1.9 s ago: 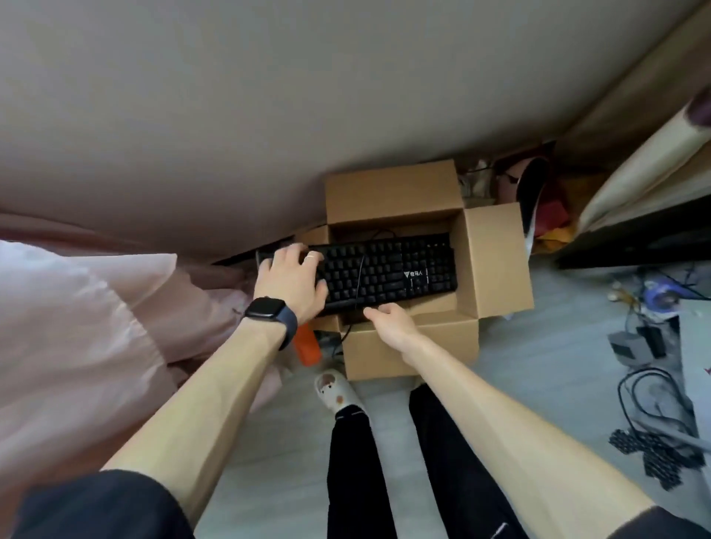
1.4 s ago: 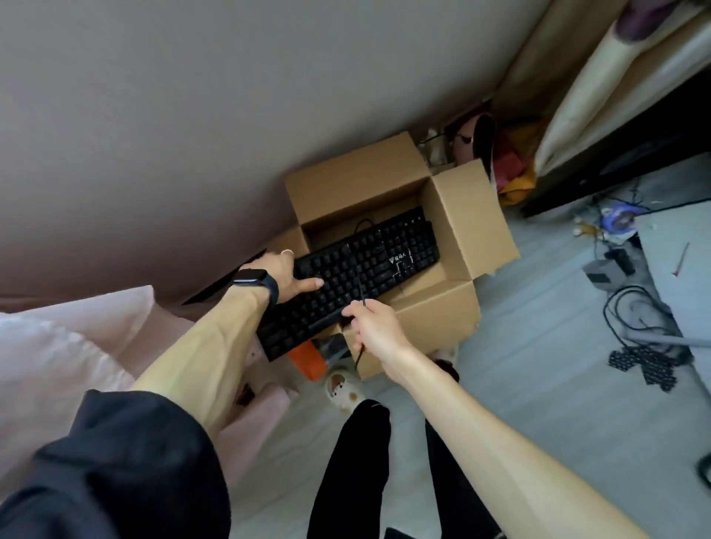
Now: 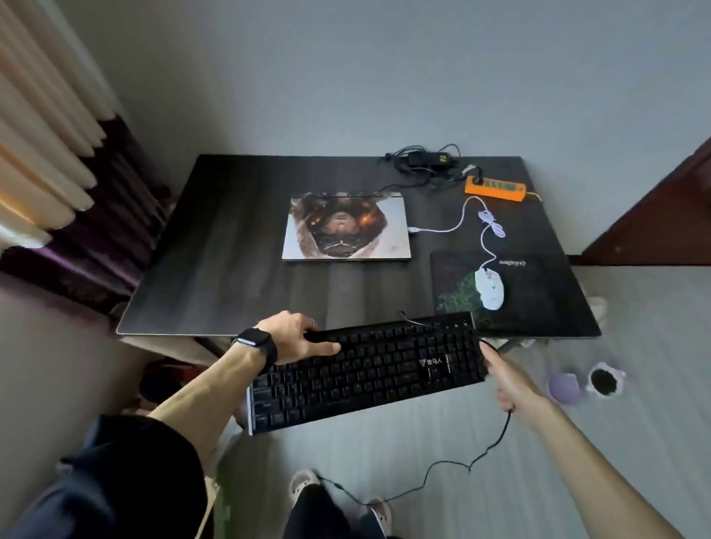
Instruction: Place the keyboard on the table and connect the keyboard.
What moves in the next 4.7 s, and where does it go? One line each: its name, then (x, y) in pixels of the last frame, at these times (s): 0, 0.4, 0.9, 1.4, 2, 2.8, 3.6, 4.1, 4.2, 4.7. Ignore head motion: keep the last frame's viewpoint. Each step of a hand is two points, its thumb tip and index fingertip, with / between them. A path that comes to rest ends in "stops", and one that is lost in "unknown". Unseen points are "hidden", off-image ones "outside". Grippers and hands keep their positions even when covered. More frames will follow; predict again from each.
black keyboard: (367, 370) (364, 347) (352, 320) (353, 314) (351, 313) (345, 295) stops
black keyboard USB cable: (489, 447) (456, 389) (413, 334) (418, 326) (423, 330) (495, 352) (453, 263) (419, 168) (409, 156) (349, 147)
left hand: (342, 346)/(307, 347) (342, 302)/(316, 310) (323, 271)/(313, 271) (318, 286)/(294, 268) (319, 291)/(296, 266) (386, 270)/(384, 266) (417, 297)/(415, 265) (407, 181)/(403, 192) (404, 162)/(400, 177) (343, 126)/(342, 140)
right hand: (478, 339)/(475, 353) (452, 324)/(457, 338) (420, 291)/(434, 305) (411, 296)/(432, 304) (412, 300)/(434, 308) (486, 306)/(491, 323) (456, 292)/(455, 306) (417, 231)/(408, 245) (411, 219)/(404, 234) (408, 219)/(432, 236)

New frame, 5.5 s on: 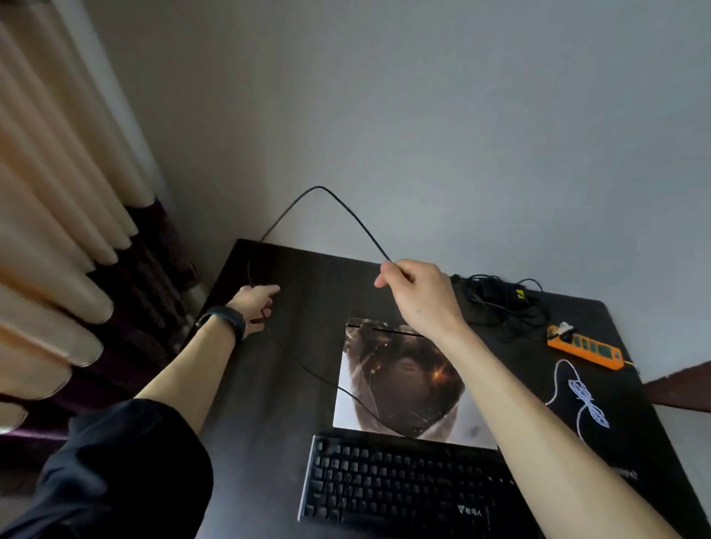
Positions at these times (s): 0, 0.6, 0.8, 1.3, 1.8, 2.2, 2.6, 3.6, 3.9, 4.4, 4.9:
black keyboard USB cable: (317, 188) (253, 294) (239, 308) (254, 343) (260, 358) (276, 318) (277, 313) (271, 319) (273, 321) (274, 321) (265, 328)
left hand: (278, 288)/(269, 294) (246, 296)/(246, 299) (197, 304)/(199, 305) (305, 361)/(296, 339) (287, 403)/(291, 369) (291, 336)/(302, 320) (292, 349)/(302, 337) (306, 349)/(304, 341) (308, 365)/(320, 358) (303, 367)/(298, 371) (317, 370)/(319, 368)
right hand: (387, 262)/(376, 286) (280, 300)/(294, 314) (348, 307)/(359, 326) (354, 335)/(355, 342) (351, 311)/(350, 314) (357, 290)/(351, 297) (358, 293)/(351, 291) (343, 334)/(354, 320) stops

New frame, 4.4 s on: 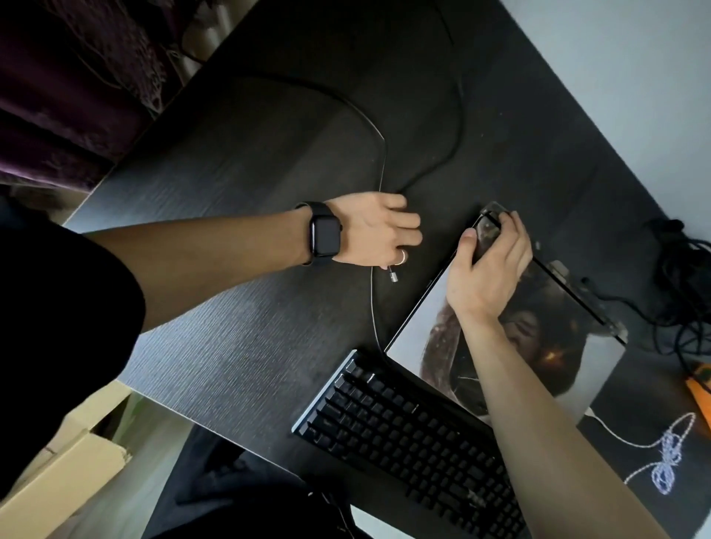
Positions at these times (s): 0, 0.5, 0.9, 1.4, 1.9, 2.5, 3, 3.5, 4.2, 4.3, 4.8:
black keyboard USB cable: (382, 139) (361, 142) (359, 142) (359, 142) (360, 141) (360, 141) (360, 142) (356, 144) (360, 144) (358, 144) (352, 140)
left hand: (388, 249)/(376, 250) (409, 270)/(408, 262) (408, 272)/(426, 258) (409, 273)/(422, 266) (406, 271)/(420, 266) (416, 264)/(409, 258) (424, 262)/(418, 267) (422, 265)/(417, 271) (429, 268)/(422, 270) (431, 268)/(426, 268) (421, 266)/(409, 260)

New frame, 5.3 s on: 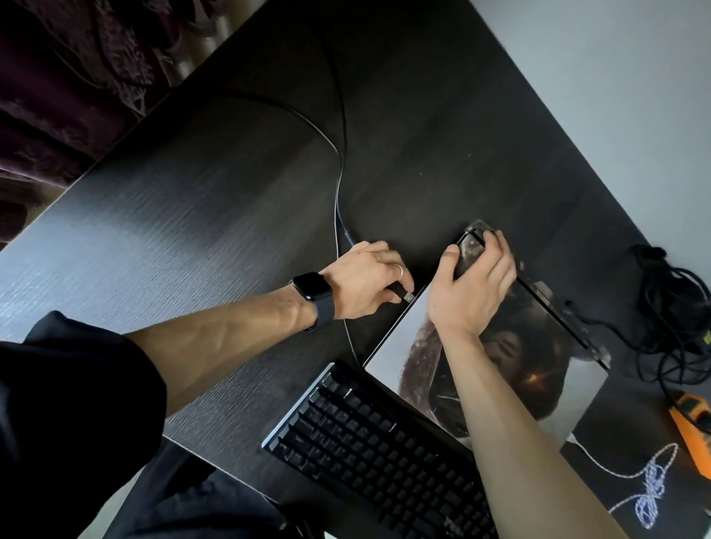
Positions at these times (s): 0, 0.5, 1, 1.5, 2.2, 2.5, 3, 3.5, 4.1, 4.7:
left hand: (400, 296)/(408, 285) (399, 292)/(398, 283) (402, 274)/(399, 270) (418, 280)/(417, 280) (399, 293)/(413, 278) (393, 284)/(411, 277) (388, 283)/(415, 273) (398, 278)/(437, 270) (402, 279)/(393, 272) (408, 276)/(401, 274)

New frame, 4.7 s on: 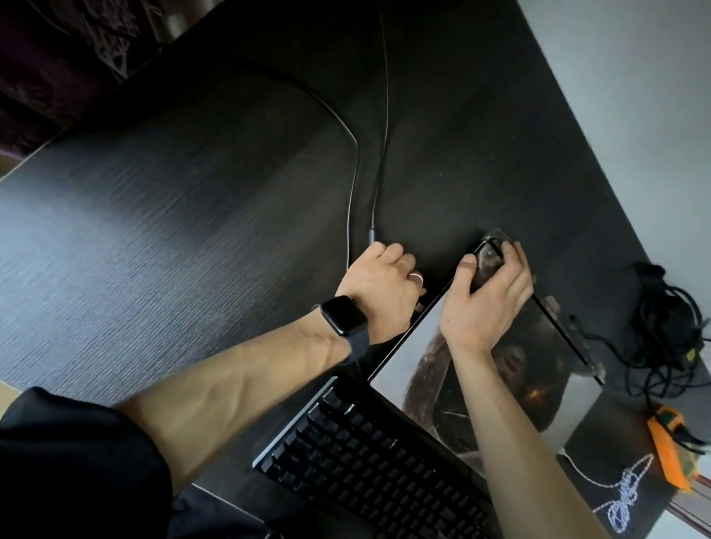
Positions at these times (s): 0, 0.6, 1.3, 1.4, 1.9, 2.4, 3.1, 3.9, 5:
left hand: (422, 285)/(411, 281) (432, 285)/(421, 278) (411, 299)/(400, 288) (416, 297)/(402, 284) (381, 252)/(397, 240) (386, 276)/(406, 260) (404, 285)/(421, 280) (397, 293)/(413, 291) (413, 304)/(417, 291)
right hand: (473, 259)/(505, 246) (469, 263)/(508, 246) (431, 329)/(471, 308) (433, 326)/(471, 307) (433, 329)/(473, 310) (432, 327)/(473, 308) (458, 296)/(490, 284) (471, 288)/(493, 263) (473, 288)/(494, 266)

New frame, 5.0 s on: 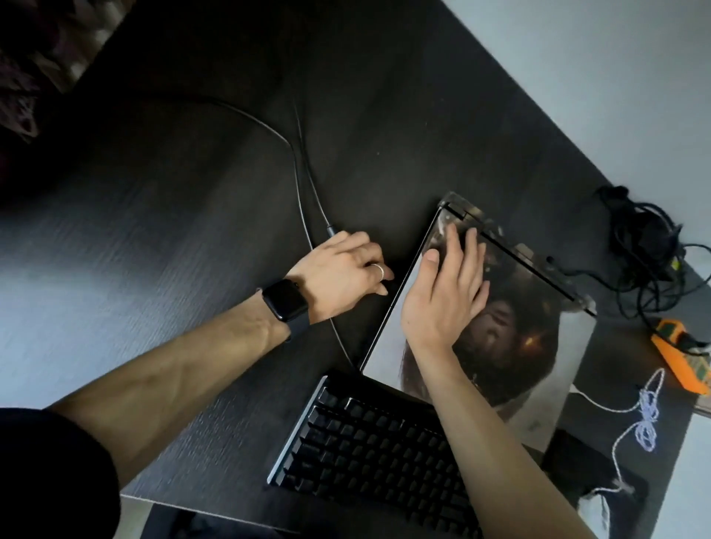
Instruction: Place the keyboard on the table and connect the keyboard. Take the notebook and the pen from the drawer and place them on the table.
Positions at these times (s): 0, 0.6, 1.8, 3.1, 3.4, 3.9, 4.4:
black keyboard: (394, 461) (394, 461) (412, 447) hidden hidden hidden hidden
black keyboard USB cable: (293, 148) (275, 145) (275, 145) hidden hidden hidden hidden
left hand: (384, 286)/(385, 273) (367, 313)/(382, 273) (358, 438)/(334, 388) outside outside outside outside
right hand: (436, 256)/(453, 229) (475, 295)/(467, 279) (480, 532)/(513, 512) outside outside outside outside

